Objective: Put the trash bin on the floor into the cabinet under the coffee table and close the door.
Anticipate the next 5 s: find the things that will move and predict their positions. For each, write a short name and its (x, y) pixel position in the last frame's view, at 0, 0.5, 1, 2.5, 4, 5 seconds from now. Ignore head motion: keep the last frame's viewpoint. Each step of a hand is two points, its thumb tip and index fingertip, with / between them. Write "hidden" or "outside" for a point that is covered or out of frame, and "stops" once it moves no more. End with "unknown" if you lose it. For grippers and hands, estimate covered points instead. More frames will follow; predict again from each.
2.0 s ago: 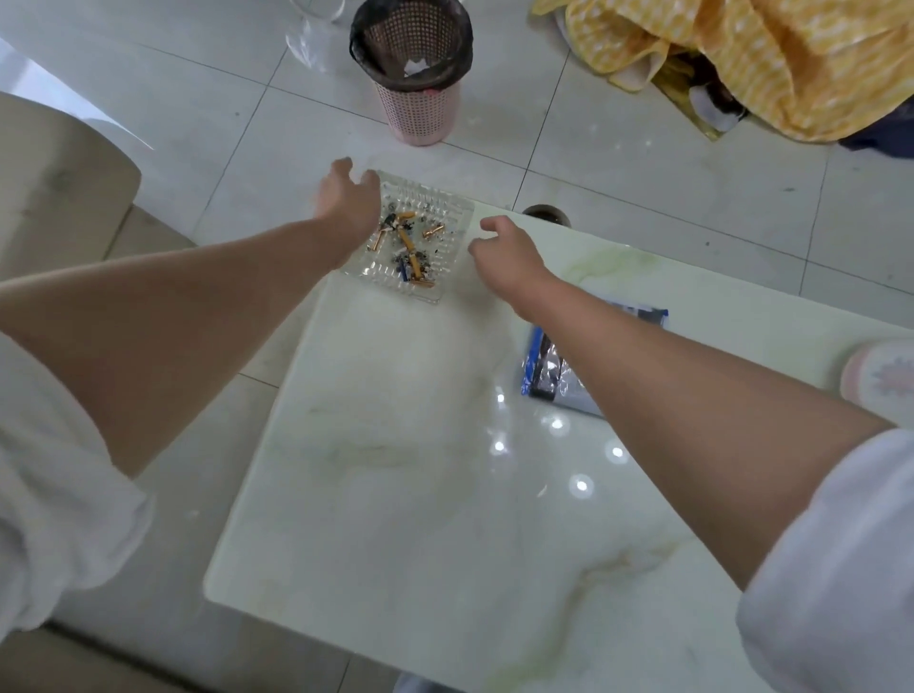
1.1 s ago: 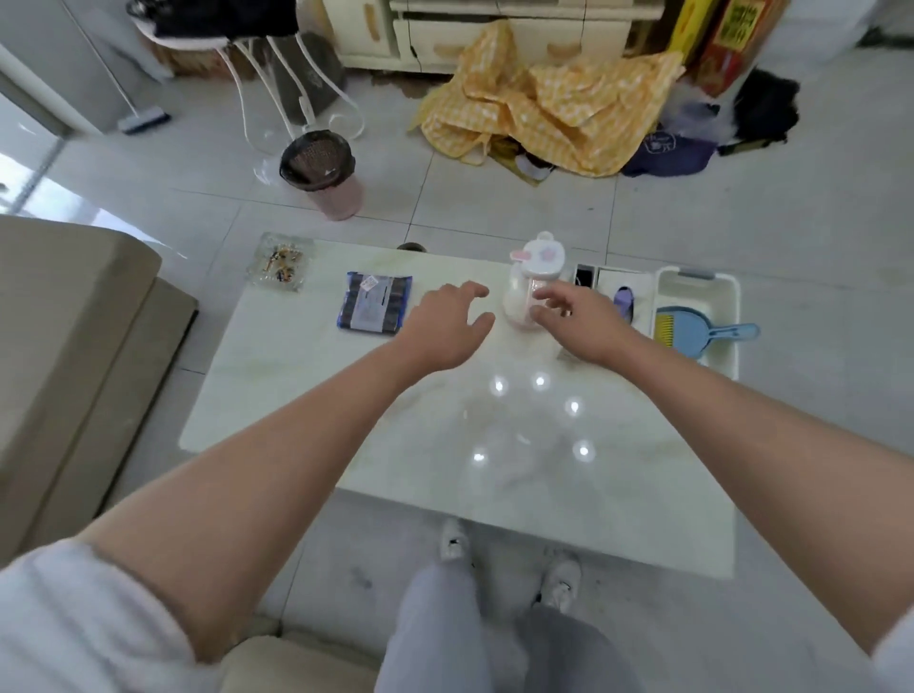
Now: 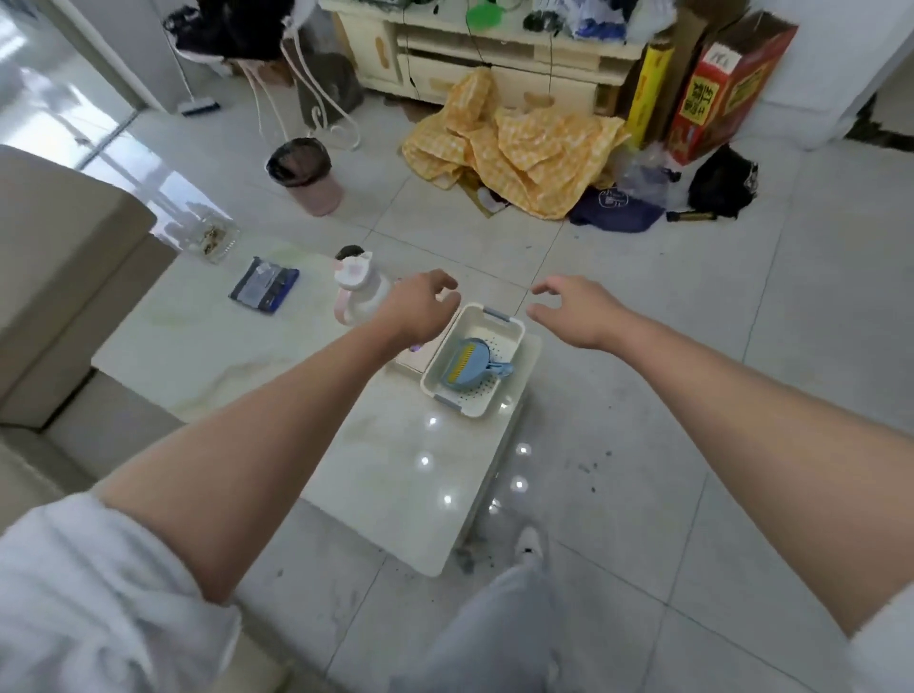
small green trash bin with black liner: (348, 253) (348, 253) (348, 253) (348, 253) (348, 253) (323, 253)
cream cabinet door with wooden handle: hidden hidden hidden (294, 229) (295, 212) (295, 206)
left hand: (453, 296)/(452, 288) (567, 128)/(555, 137) (504, 48)/(492, 63) (300, 238)/(279, 243) stops
right hand: (527, 306)/(533, 290) (612, 115)/(609, 117) (523, 28)/(514, 37) (311, 235)/(308, 241) (308, 225)/(300, 230) (315, 249)/(319, 254)

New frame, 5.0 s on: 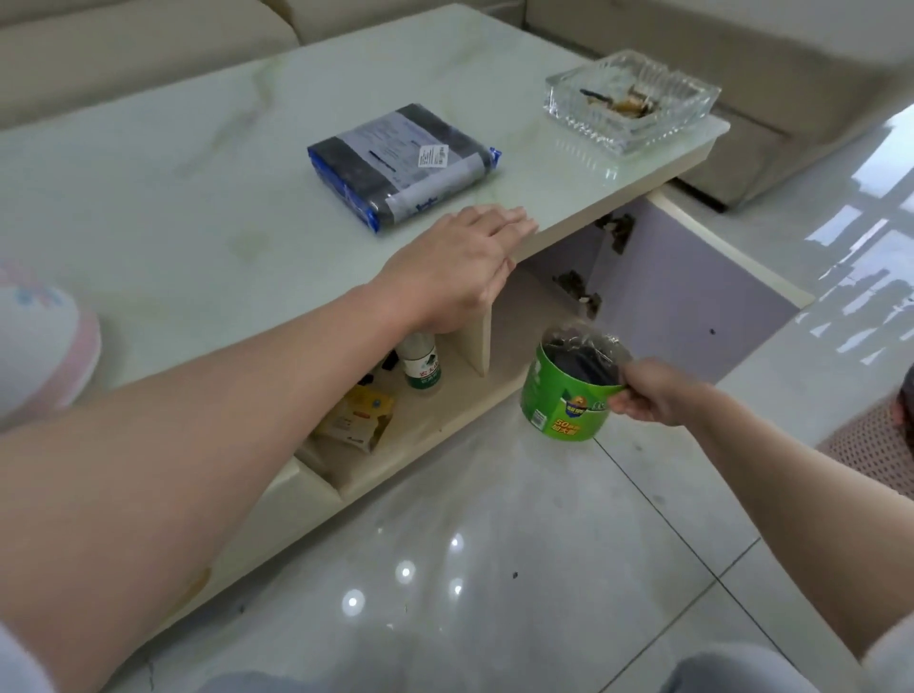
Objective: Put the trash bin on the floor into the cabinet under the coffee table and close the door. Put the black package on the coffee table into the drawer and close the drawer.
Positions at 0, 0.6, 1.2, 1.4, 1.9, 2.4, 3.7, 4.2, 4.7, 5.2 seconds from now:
small green trash bin with black liner: (574, 383) (547, 319) (529, 311) (532, 313) (532, 313) hidden hidden hidden hidden hidden
cream cabinet door with wooden handle: (695, 293) (695, 293) (695, 293) (695, 293) (685, 308) (569, 292) (536, 302) stops
black package with blue edges and white label: (403, 164) (403, 164) (403, 164) (403, 164) (403, 164) (403, 164) (372, 249) (184, 485) (198, 509) (120, 652)
cream drawer with wooden handle: (228, 550) (228, 550) (228, 550) (228, 550) (228, 550) (228, 550) (228, 550) (228, 550) (191, 571) (224, 653)
left hand: (509, 260)/(529, 220) (485, 263)/(528, 221) (482, 272)/(527, 221) (483, 273)/(529, 220) (486, 277)/(532, 218) (508, 255)/(531, 215) (363, 259)/(359, 267) (216, 579)/(213, 531) (172, 604)/(159, 581) outside
right hand: (622, 379)/(608, 387) (559, 328)/(558, 327) (550, 308)/(554, 294) (565, 337)/(567, 341) (693, 368)/(710, 340) (508, 360)/(541, 331) (422, 231)/(418, 223) (238, 461)/(237, 428) (246, 465)/(256, 424) (195, 549)/(213, 515)

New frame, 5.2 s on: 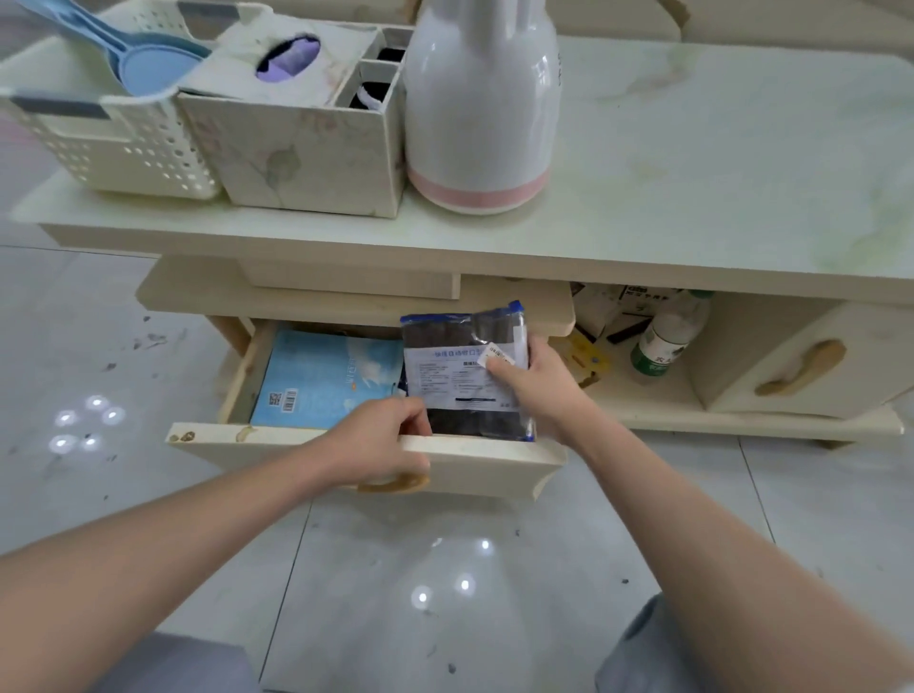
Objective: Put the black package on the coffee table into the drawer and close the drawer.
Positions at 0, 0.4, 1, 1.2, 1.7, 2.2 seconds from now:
black package with blue edges and white label: (466, 374) (450, 388) (445, 363) (445, 363) hidden hidden
cream drawer with wooden handle: (368, 462) (368, 466) (369, 454) (380, 417) (397, 361) (402, 354)
left hand: (430, 466)/(425, 442) (428, 471)/(423, 446) (415, 458)/(431, 431) (410, 427)/(425, 381) (383, 355)/(366, 318) (378, 356)/(372, 302)
right hand: (485, 358)/(497, 345) (467, 372)/(480, 362) (451, 409)/(452, 404) (481, 425)/(473, 398) (501, 358)/(524, 308) (513, 367)/(521, 296)

